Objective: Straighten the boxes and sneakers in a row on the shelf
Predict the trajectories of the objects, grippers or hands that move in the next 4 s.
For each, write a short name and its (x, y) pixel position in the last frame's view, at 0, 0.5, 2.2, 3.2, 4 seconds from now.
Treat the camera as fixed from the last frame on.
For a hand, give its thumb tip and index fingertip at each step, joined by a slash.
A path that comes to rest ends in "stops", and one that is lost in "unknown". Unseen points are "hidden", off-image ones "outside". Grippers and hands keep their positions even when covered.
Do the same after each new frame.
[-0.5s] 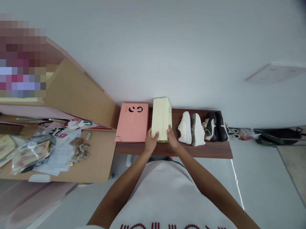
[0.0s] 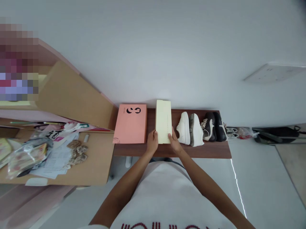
white sneaker: (184, 128) (184, 128) (184, 128) (187, 128) (185, 122)
white sneaker: (197, 130) (197, 130) (197, 130) (196, 128) (196, 123)
left hand: (157, 132)/(157, 130) (159, 130)/(160, 134) (156, 133)/(152, 128) (185, 143)/(181, 138) (188, 139)/(188, 134)
right hand: (169, 133)/(172, 126) (179, 132)/(178, 127) (173, 133)/(174, 127) (196, 145)/(197, 142) (194, 139)/(194, 138)

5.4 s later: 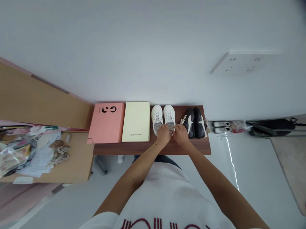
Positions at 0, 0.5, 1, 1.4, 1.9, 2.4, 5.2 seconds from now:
left hand: (170, 133)/(168, 128) (185, 140)/(185, 133) (188, 138)/(187, 133) (190, 130)/(191, 129) (190, 129)/(191, 128) (191, 133)/(192, 129) (110, 144)/(111, 135)

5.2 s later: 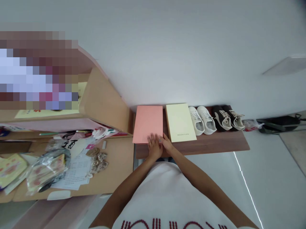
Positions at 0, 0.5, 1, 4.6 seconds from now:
left hand: (162, 144)/(157, 135) (173, 133)/(173, 133) (182, 134)/(172, 131) (190, 140)/(189, 139)
right hand: (158, 136)/(158, 133) (190, 131)/(190, 130) unknown

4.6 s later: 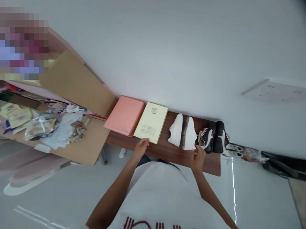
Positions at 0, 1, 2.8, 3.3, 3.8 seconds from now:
left hand: (148, 142)/(150, 141) (101, 125)/(104, 123) (116, 119)/(118, 119) (114, 119)/(117, 119) (104, 117)/(112, 120)
right hand: (194, 152)/(196, 145) (130, 134)/(134, 128) unknown

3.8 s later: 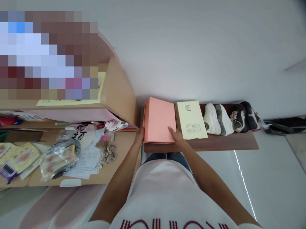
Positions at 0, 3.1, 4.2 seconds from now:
left hand: (145, 125)/(148, 127) (148, 130)/(145, 129) (152, 128)/(145, 123)
right hand: (169, 128)/(169, 129) (169, 130)/(168, 124) (169, 130)/(174, 122)

